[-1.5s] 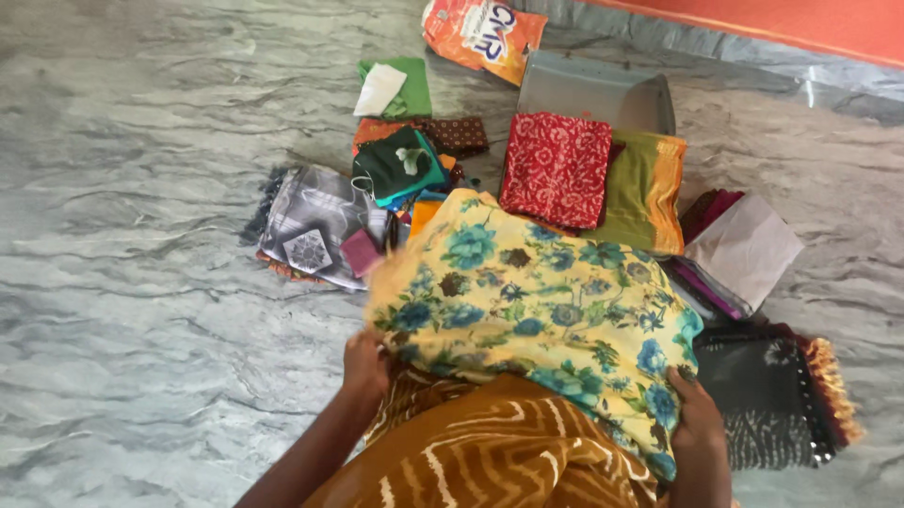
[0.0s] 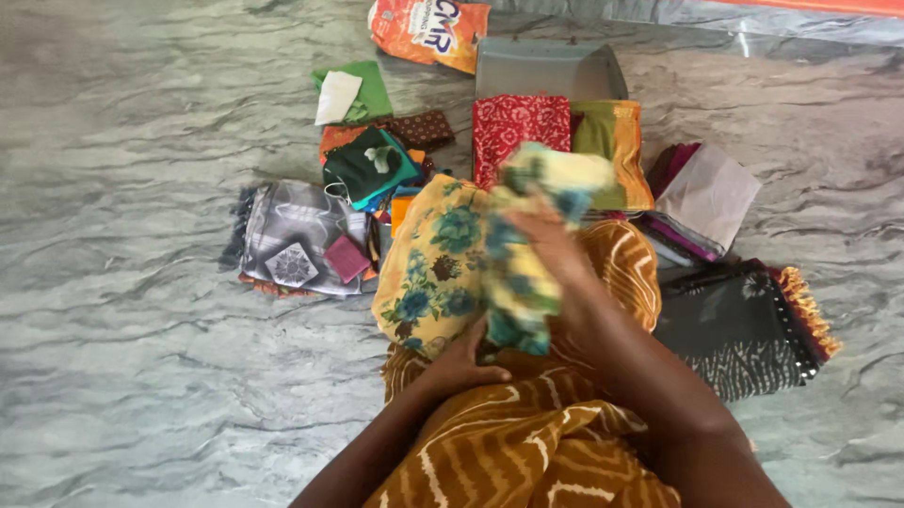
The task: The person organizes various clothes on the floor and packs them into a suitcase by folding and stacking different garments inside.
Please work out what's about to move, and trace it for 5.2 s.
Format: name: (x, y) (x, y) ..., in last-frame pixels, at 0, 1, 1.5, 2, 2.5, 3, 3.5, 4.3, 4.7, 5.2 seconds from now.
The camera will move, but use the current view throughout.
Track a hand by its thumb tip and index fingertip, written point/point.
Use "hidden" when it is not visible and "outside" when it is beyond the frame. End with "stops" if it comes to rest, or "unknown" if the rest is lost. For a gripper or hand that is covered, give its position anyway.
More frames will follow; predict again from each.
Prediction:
yellow cloth with blue flowers: (480, 261) (432, 265) (487, 269) (627, 200) (573, 330) (594, 282) (595, 285) (557, 183) (538, 92) (544, 157)
left hand: (510, 376)/(492, 307) (412, 334)/(415, 313) (374, 288)/(383, 274) (497, 125)/(512, 119) (472, 356)/(485, 356) (535, 211)/(527, 193) (517, 294)/(556, 261) (464, 144)/(468, 80) (523, 27)/outside (585, 164)/(584, 142)
right hand: (510, 219)/(535, 192) (506, 264)/(488, 233) (582, 281)/(586, 253) (804, 199)/(805, 180) (660, 455)/(659, 443) (695, 287)/(695, 258) (636, 365)/(657, 304) (634, 210)/(623, 189) (574, 166)/(566, 156) (567, 215)/(568, 216)

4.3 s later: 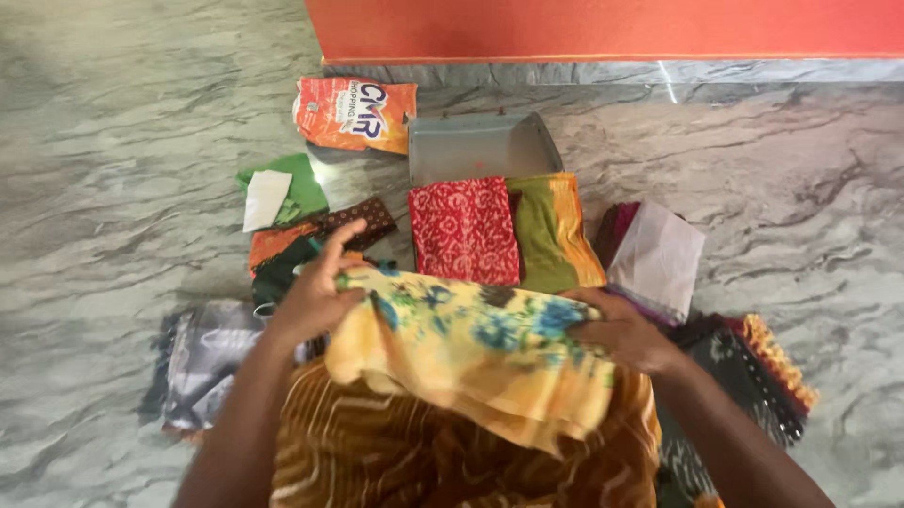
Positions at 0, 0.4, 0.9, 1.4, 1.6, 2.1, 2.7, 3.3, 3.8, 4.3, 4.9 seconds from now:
yellow cloth with blue flowers: (473, 346) (454, 194) (483, 228) (488, 229) (488, 229) (489, 233) (488, 239) (485, 238) (483, 235) (473, 218) (473, 218)
grey hard suitcase with hinged lid: (483, 148) (483, 148) (483, 148) (483, 148) (483, 148) (483, 148) (471, 152) (471, 160) (472, 145) (481, 135) (498, 130)
left hand: (367, 295)/(361, 224) (430, 122)/(436, 55) (526, 230)/(521, 206) (506, 209)/(501, 186) (506, 215)/(500, 191) (505, 218)/(494, 194) (504, 223)/(492, 197) (501, 222)/(489, 197) (497, 219)/(486, 194) (387, 140)/(333, 122) (389, 125)/(379, 107)
right hand: (571, 334)/(556, 307) (510, 252)/(501, 239) (517, 284)/(519, 282) (516, 272)/(522, 241) (490, 291)/(477, 265) (488, 297)/(472, 274) (544, 174)/(551, 174) (545, 182)/(552, 189) (549, 176)/(549, 170) (546, 183)/(552, 170) (574, 180)/(570, 173)

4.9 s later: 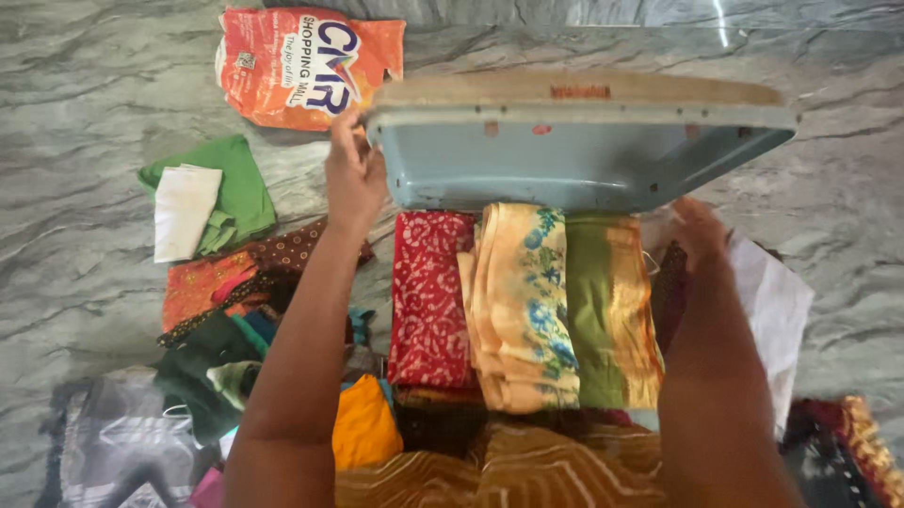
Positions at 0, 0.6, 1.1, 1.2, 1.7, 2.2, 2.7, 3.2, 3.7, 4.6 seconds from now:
grey hard suitcase with hinged lid: (572, 138) (524, 322) (523, 319) (525, 328) (531, 314) (529, 294) (533, 293) (524, 291) (524, 285) (524, 283)
left hand: (377, 143)/(357, 108) (358, 344)/(368, 316) (449, 391)/(444, 358) (460, 377)/(459, 348) (463, 400)/(470, 343) (454, 421)/(460, 356) (455, 406)/(465, 354) (470, 404)/(472, 352) (465, 414)/(478, 359) (451, 410)/(466, 353)
right hand: (676, 208)/(669, 192) (740, 336)/(735, 317) (559, 426)/(554, 374) (558, 423)/(541, 368) (550, 407)/(578, 353) (534, 422)/(571, 356) (542, 394)/(582, 352) (643, 368)/(636, 356) (673, 359)/(627, 335) (591, 352)/(588, 363)

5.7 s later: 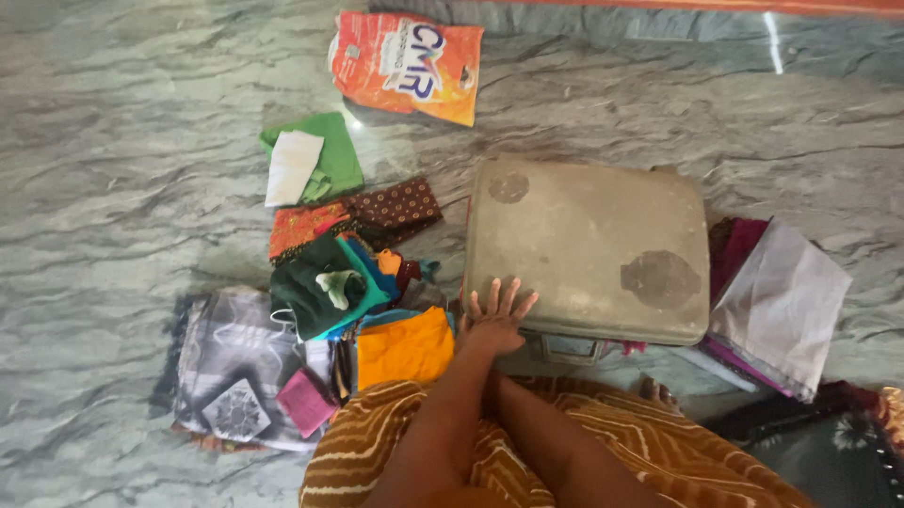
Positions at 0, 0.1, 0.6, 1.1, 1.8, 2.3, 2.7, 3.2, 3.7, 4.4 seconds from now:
grey hard suitcase with hinged lid: (586, 251) (584, 250) (589, 260) (591, 281) (588, 254) (582, 255) (584, 253) (578, 269) (582, 275) (613, 213)
left hand: (514, 341)/(533, 295) (518, 342)/(534, 295) (519, 338)/(537, 292) (542, 357)/(551, 307) (503, 281)/(451, 274) (501, 289)/(469, 280) (496, 297)/(466, 283) (493, 306)/(469, 290) (493, 298)/(475, 291) (482, 212)/(446, 200)
right hand: (475, 372)/(479, 360) (481, 377)/(486, 364) (611, 355)/(609, 326) (646, 361)/(649, 340) (654, 298)/(700, 299) (670, 291)/(743, 318) (679, 289)/(683, 291) (672, 305)/(675, 301) (687, 311)/(700, 316) (805, 253)/(782, 244)

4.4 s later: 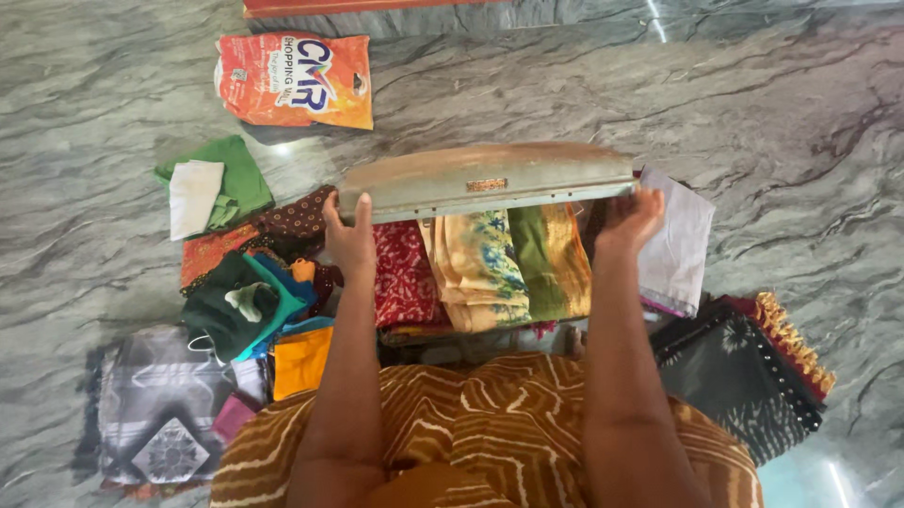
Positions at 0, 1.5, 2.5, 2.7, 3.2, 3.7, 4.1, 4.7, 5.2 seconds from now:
grey hard suitcase with hinged lid: (487, 181) (502, 103) (495, 95) (490, 98) (487, 109) (469, 103) (456, 119) (469, 131) (469, 131)
left hand: (364, 197)/(332, 192) (471, 325)/(440, 287) (468, 323)/(440, 284) (456, 303)/(433, 279) (359, 126)/(354, 111) (360, 125)/(355, 107) (368, 152)/(347, 116) (448, 214)/(446, 190) (471, 309)/(454, 275)
right hand: (657, 189)/(640, 185) (521, 22)/(512, 29) (508, 5)/(491, 30) (508, 14)/(493, 36) (507, 79)/(501, 79) (453, 264)/(471, 225) (455, 265)/(473, 225) (456, 267)/(474, 228) (500, 295)/(538, 287)

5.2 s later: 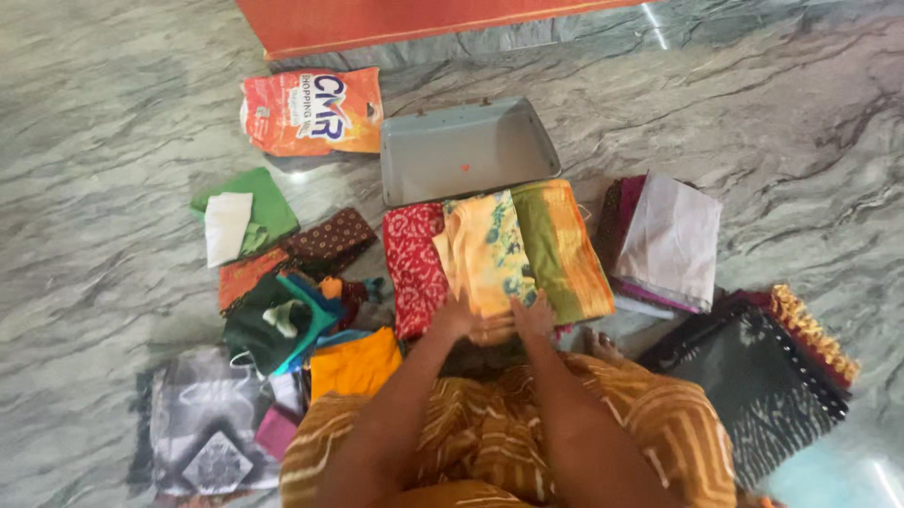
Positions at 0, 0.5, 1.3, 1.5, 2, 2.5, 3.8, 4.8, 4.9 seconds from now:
yellow cloth with blue flowers: (487, 261) (479, 252) (548, 207) (646, 178) (790, 306) (743, 367) (739, 350) stops
left hand: (482, 312)/(463, 281) (492, 280)/(476, 262) (495, 260)/(478, 259) (499, 264)/(483, 250) (476, 301)/(462, 281) (455, 332)/(441, 305) (452, 308)/(417, 291) (439, 230)/(444, 232) (428, 226)/(434, 229)
right hand: (508, 296)/(543, 286) (495, 287)/(506, 280) (592, 169)/(590, 172) (716, 151)/(708, 150) (771, 350)/(783, 351) (714, 393)/(735, 404) (533, 318)/(519, 270) (466, 273)/(483, 270) (477, 275)/(498, 275)

